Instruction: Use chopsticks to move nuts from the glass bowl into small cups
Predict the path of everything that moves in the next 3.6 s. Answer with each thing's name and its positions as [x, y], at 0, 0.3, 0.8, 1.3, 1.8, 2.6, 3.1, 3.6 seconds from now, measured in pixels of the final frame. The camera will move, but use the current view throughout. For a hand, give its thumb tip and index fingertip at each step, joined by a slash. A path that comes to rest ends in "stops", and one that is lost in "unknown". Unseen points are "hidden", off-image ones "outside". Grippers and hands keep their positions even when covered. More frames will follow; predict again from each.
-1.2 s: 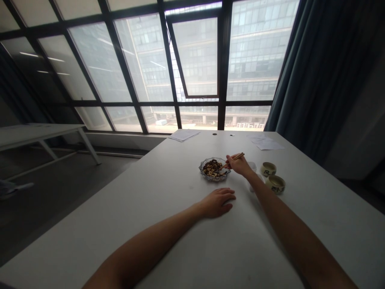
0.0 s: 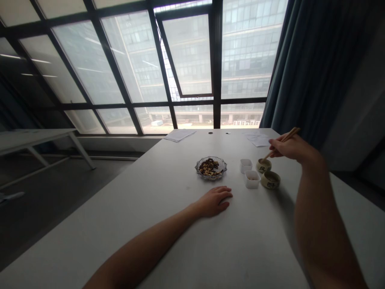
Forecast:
pair of wooden chopsticks: [280, 142] [250, 143] [228, 160] [225, 161] [250, 143] [259, 145] [227, 158] [226, 160]
right hand: [265, 141]/[269, 145] [239, 138]/[240, 143] [217, 161]/[221, 166] [215, 160]/[218, 165] [240, 138]/[241, 144] [250, 141]/[252, 145] [220, 154]/[224, 160] [218, 157]/[223, 163]

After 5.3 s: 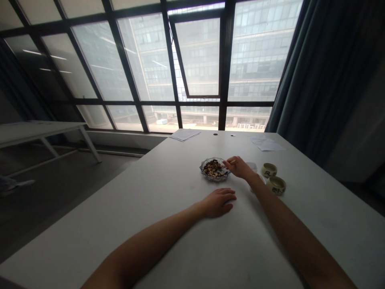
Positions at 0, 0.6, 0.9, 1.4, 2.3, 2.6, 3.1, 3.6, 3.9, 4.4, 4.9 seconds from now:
pair of wooden chopsticks: hidden [230, 164] [232, 163] [265, 146] [279, 144] [237, 157] [233, 162] [235, 160] [241, 154] [295, 159] [284, 143]

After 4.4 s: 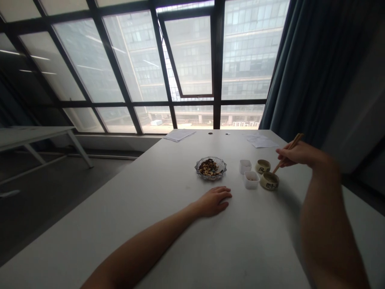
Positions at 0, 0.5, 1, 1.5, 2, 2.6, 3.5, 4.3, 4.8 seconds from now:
pair of wooden chopsticks: [286, 155] [275, 140] [228, 160] [226, 162] [227, 161] [228, 162] [230, 161] [231, 159] [236, 152]
right hand: [275, 151]/[278, 155] [263, 135]/[264, 140] [220, 158]/[223, 164] [219, 160]/[221, 166] [219, 160]/[222, 165] [219, 160]/[221, 166] [220, 157]/[223, 163] [224, 156]/[226, 161] [230, 146]/[231, 152]

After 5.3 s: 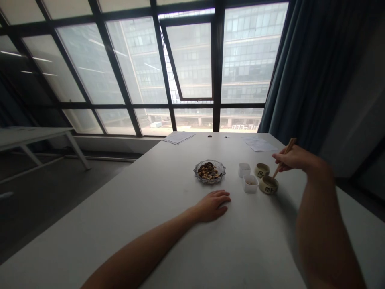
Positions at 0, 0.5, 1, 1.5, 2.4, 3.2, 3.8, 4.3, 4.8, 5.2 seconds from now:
pair of wooden chopsticks: [283, 159] [239, 153] [225, 165] [224, 167] [289, 158] [235, 156] [226, 165] [236, 155] [262, 160] [253, 150]
right hand: [269, 158]/[276, 159] [230, 148]/[232, 155] [216, 162]/[221, 168] [217, 161]/[220, 169] [275, 154]/[281, 154] [225, 152]/[228, 157] [218, 160]/[222, 168] [226, 150]/[229, 157] [246, 157]/[255, 162] [239, 146]/[243, 153]

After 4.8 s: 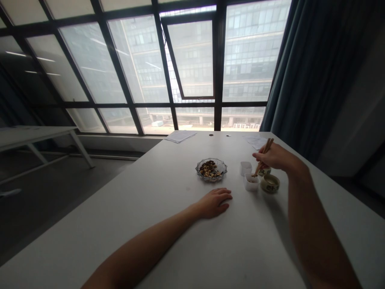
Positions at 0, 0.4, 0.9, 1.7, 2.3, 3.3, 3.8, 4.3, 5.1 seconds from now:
pair of wooden chopsticks: [263, 157] [254, 148] [226, 163] [225, 164] [226, 164] [290, 150] [282, 157] [276, 160] [281, 158]
right hand: [248, 155]/[256, 160] [240, 144]/[244, 151] [219, 160]/[223, 167] [219, 161]/[223, 168] [220, 159]/[223, 167] [278, 145]/[280, 149] [270, 159]/[275, 156] [266, 162]/[271, 159] [271, 158]/[277, 153]

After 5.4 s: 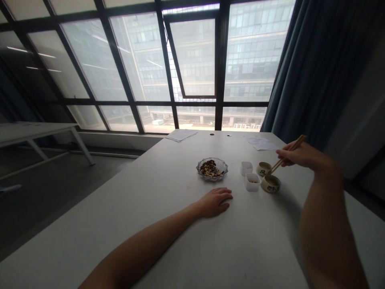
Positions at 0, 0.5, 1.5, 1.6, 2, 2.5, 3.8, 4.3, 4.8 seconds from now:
pair of wooden chopsticks: [286, 155] [239, 151] [231, 159] [237, 154] [273, 148] [267, 151] [226, 162] stops
small brown nut: hidden hidden [217, 165] [221, 162] [250, 166] hidden hidden hidden hidden
right hand: [274, 153]/[279, 153] [231, 144]/[233, 151] [224, 152]/[227, 160] [228, 148]/[230, 155] [259, 144]/[262, 149] [253, 148]/[260, 150] [217, 158]/[221, 164] [215, 159]/[217, 164] [215, 160]/[216, 165]

